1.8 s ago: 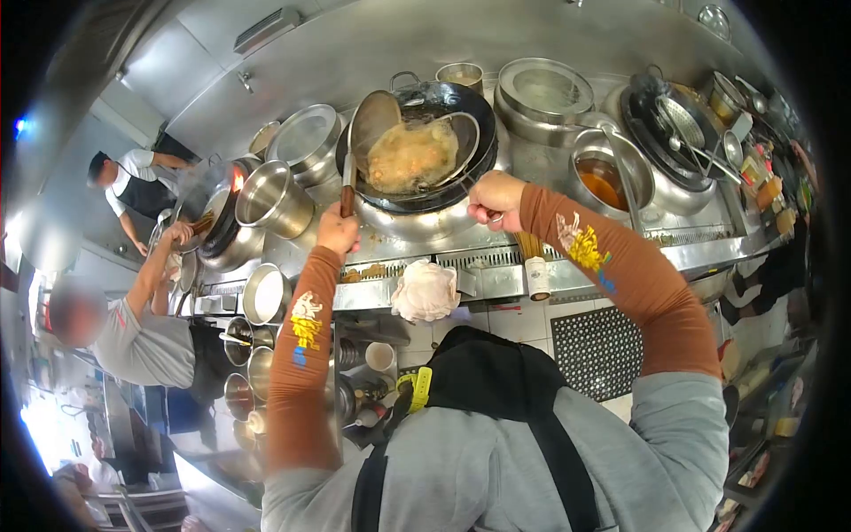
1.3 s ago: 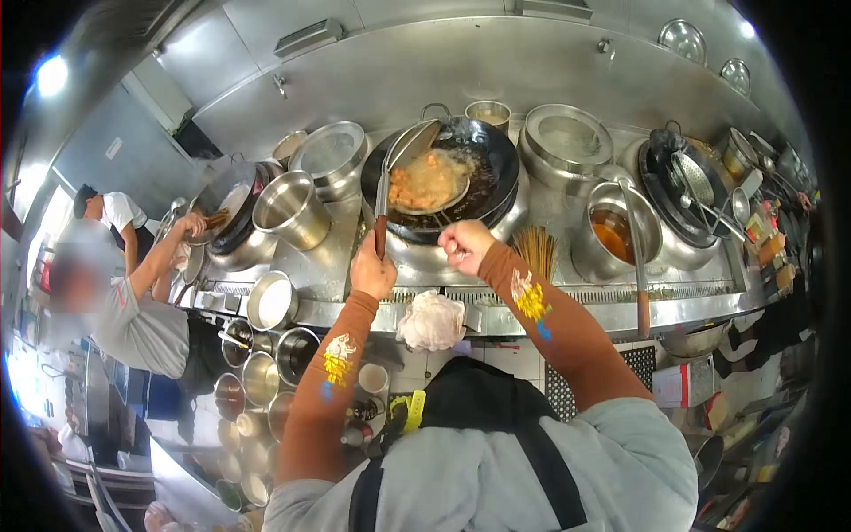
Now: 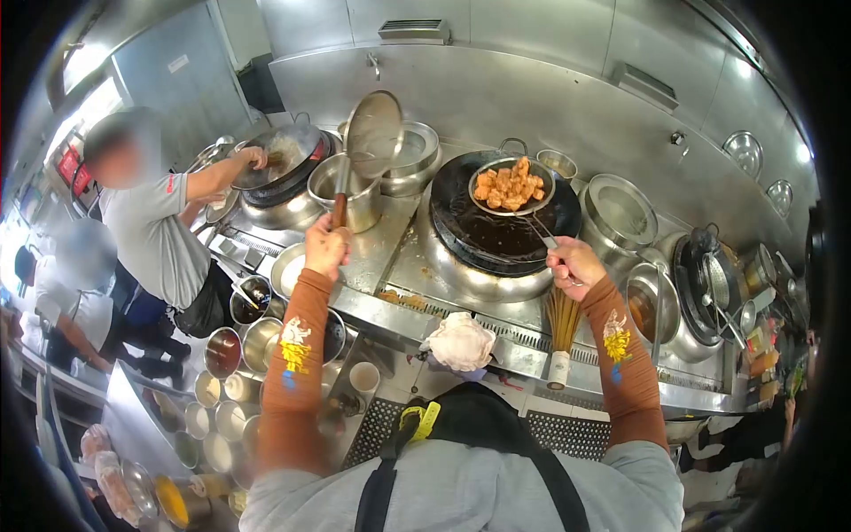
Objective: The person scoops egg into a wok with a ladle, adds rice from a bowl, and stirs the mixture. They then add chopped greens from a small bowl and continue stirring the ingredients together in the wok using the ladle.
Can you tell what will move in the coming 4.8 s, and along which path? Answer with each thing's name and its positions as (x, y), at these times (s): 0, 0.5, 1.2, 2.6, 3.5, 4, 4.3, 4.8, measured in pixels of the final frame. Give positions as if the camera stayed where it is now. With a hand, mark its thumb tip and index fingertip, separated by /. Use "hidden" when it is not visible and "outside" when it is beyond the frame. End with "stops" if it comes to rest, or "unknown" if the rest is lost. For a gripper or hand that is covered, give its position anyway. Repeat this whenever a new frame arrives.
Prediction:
mesh strainer with wooden handle: (371, 138) (335, 148) (314, 137) (395, 259) (402, 255) stops
mesh strainer with wire handle: (512, 189) (377, 147) (349, 174) stops
white cloth: (459, 342) (459, 342) (459, 342) (459, 342) (496, 331) (438, 308) (377, 350) (457, 276)
pale pink cloth: hidden hidden hidden hidden (488, 343) (519, 290) (461, 336) (455, 344)
left hand: (348, 230)/(347, 217) (311, 219)/(311, 204) (297, 213)/(299, 206) (390, 357)/(390, 356) (482, 327)/(481, 303) (444, 316)/(441, 300) (389, 358)/(406, 338) (454, 242)/(473, 255)
right hand: (552, 252)/(549, 244) (383, 222)/(391, 202) (346, 228)/(351, 220) (505, 403)/(509, 401) (520, 334)/(528, 330) (534, 306)/(535, 299) (459, 359)/(458, 354) (600, 342)/(601, 338)

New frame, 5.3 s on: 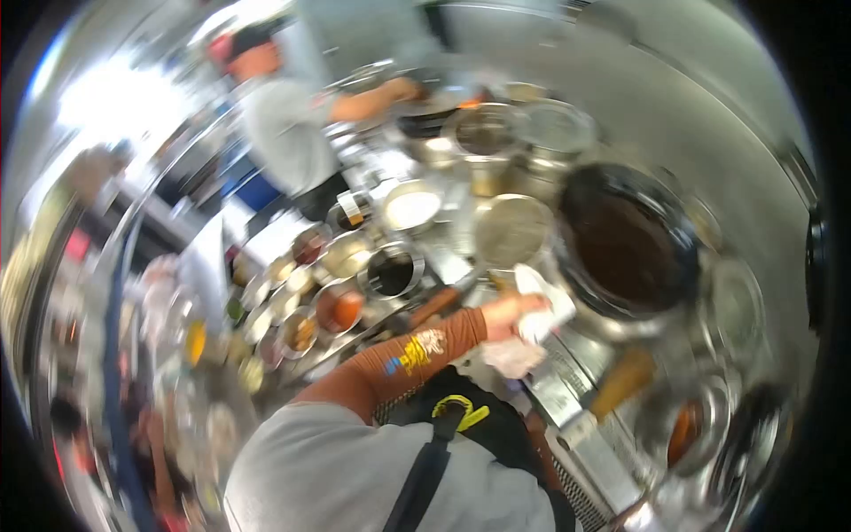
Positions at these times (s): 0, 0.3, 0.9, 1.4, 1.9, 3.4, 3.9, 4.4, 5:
white cloth: (544, 305) (435, 358) (291, 404) (260, 443) (259, 443) (306, 404) (400, 332) (423, 214) (430, 274)
left hand: (546, 302)/(556, 306) (414, 374)/(434, 359) (281, 415)/(287, 407) (250, 448)/(251, 443) (245, 450)/(247, 446) (281, 408)/(319, 399) (386, 329)/(423, 325) (407, 203)/(438, 199) (417, 253)/(451, 261)
right hand: (518, 413)/(526, 419) (473, 353)/(482, 350) (477, 362)/(478, 349) (465, 361)/(461, 349) (451, 369)/(449, 357) (529, 426)/(537, 419) (523, 431)/(542, 416) (529, 425)/(540, 418) (529, 429)/(534, 433)

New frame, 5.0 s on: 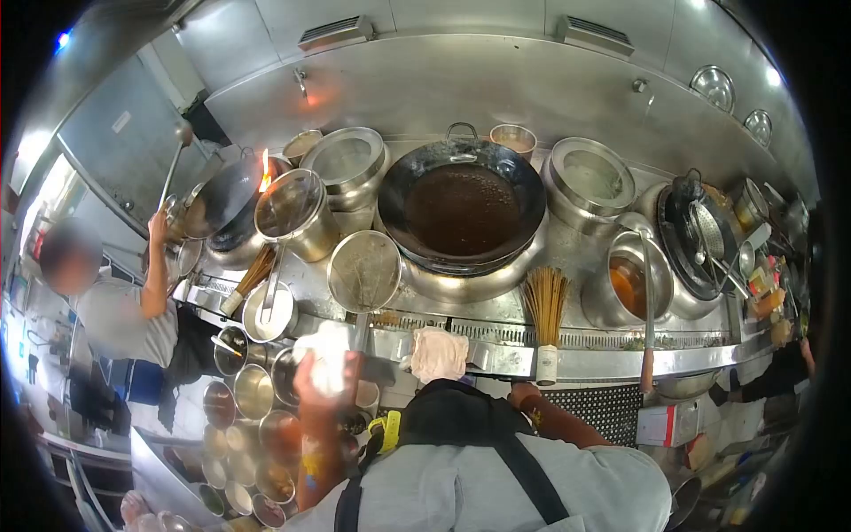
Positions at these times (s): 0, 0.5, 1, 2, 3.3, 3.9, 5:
white cloth: (326, 356) (439, 272) (445, 271) (433, 271) (354, 270) (313, 253) (295, 241)
black wok: (461, 203) (461, 203) (465, 201) (458, 199) (428, 190) (389, 171) (369, 159)
long steel ladle with wooden handle: (649, 295) (649, 295) (649, 295) (636, 218) (473, 102) (416, 84) (375, 67)
left hand: (302, 351)/(332, 336) (434, 247)/(450, 260) (446, 253)/(453, 258) (441, 260)/(444, 258) (359, 259)/(363, 258) (315, 243)/(317, 240) (291, 230)/(297, 227)
right hand: (510, 396)/(516, 395) (512, 403)/(514, 387) (509, 403)/(513, 385) (632, 303)/(643, 274) (489, 126)/(503, 106) (433, 96)/(443, 77) (374, 70)/(384, 51)

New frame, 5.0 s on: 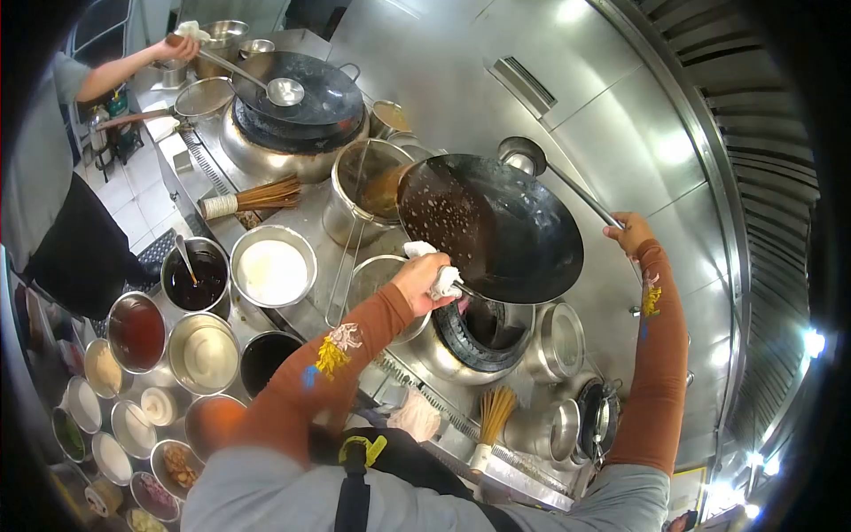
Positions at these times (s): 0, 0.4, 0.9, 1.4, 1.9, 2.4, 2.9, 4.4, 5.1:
white cloth: (437, 273) (444, 267) (450, 264) (446, 258) (440, 253) (445, 264) (448, 330) (420, 408) (416, 415)
black wok: (489, 229) (497, 224) (502, 220) (504, 211) (507, 176) (506, 168) (494, 279) (498, 301) (498, 301)
long steel ladle with wooden handle: (569, 186) (574, 175) (577, 169) (572, 152) (551, 105) (552, 89) (601, 306) (590, 465) (537, 337)
left hand: (446, 261)/(453, 263) (454, 256)/(462, 262) (455, 247)/(463, 253) (450, 239)/(457, 246) (438, 231)/(457, 240) (443, 249)/(466, 254) (477, 337)/(478, 339) (468, 441)/(474, 421) (409, 448)/(409, 429)
right hand: (606, 230)/(613, 217) (614, 222)/(616, 211) (617, 215)/(622, 200) (614, 192)/(621, 180) (602, 132)/(609, 137) (606, 128)/(615, 131) (583, 364)/(593, 345) (600, 500)/(594, 486) (558, 371)/(553, 367)

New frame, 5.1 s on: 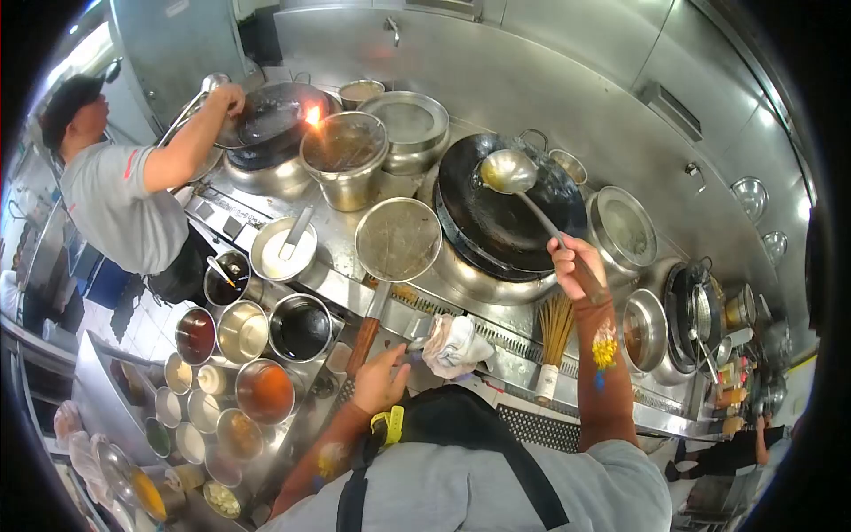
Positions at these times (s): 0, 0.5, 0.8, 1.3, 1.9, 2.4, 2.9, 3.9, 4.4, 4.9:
long steel ladle with wooden handle: (540, 215) (633, 275) (680, 351) (688, 398) (640, 333) (668, 399) (580, 328) outside (137, 504) (138, 516)
left hand: (408, 369)/(403, 348) (435, 391)/(433, 372) (507, 422)/(511, 404) (531, 451)/(539, 434) (453, 497)/(449, 484) (424, 510)/(420, 495) outside/(328, 531) outside outside outside
right hand: (567, 243)/(559, 240) (656, 323)/(649, 317) (688, 398)/(686, 379) (674, 440)/(680, 421) (655, 369)/(647, 358) (655, 431)/(662, 413) (583, 377)/(594, 341) outside (175, 497)/(151, 493) (169, 513)/(150, 504)

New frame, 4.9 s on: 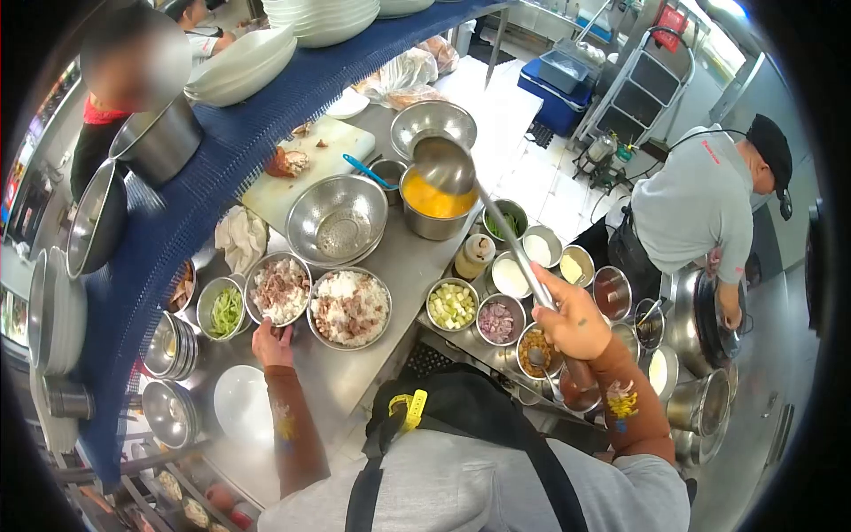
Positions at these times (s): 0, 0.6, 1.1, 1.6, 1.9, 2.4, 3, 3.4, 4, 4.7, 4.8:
long steel ladle with wooden handle: (495, 219) (482, 208) (474, 240) (490, 214) (483, 241) (491, 214) (483, 228) (494, 221) (499, 208) (489, 200) (498, 203)
steel bowl of rice and diced meat: (279, 290) (250, 289) (349, 292) (420, 270) (425, 261) (422, 259) (418, 258) (404, 255) (385, 250) (354, 162) (372, 149)
left hand: (265, 318)/(268, 317) (239, 326)/(242, 329) (313, 326)/(311, 331) (391, 295)/(389, 306) (401, 283)/(400, 293) (398, 282)/(397, 293) (395, 282)/(394, 292) unknown
right hand: (540, 311)/(534, 267) (526, 304)/(520, 258) (520, 309)/(510, 271) (540, 306)/(532, 260) (527, 303)/(517, 264) (539, 289)/(530, 247) (529, 276)/(519, 249) (547, 241)/(528, 234) (551, 232)/(537, 224) (549, 231)/(536, 224) (563, 245)/(546, 232)

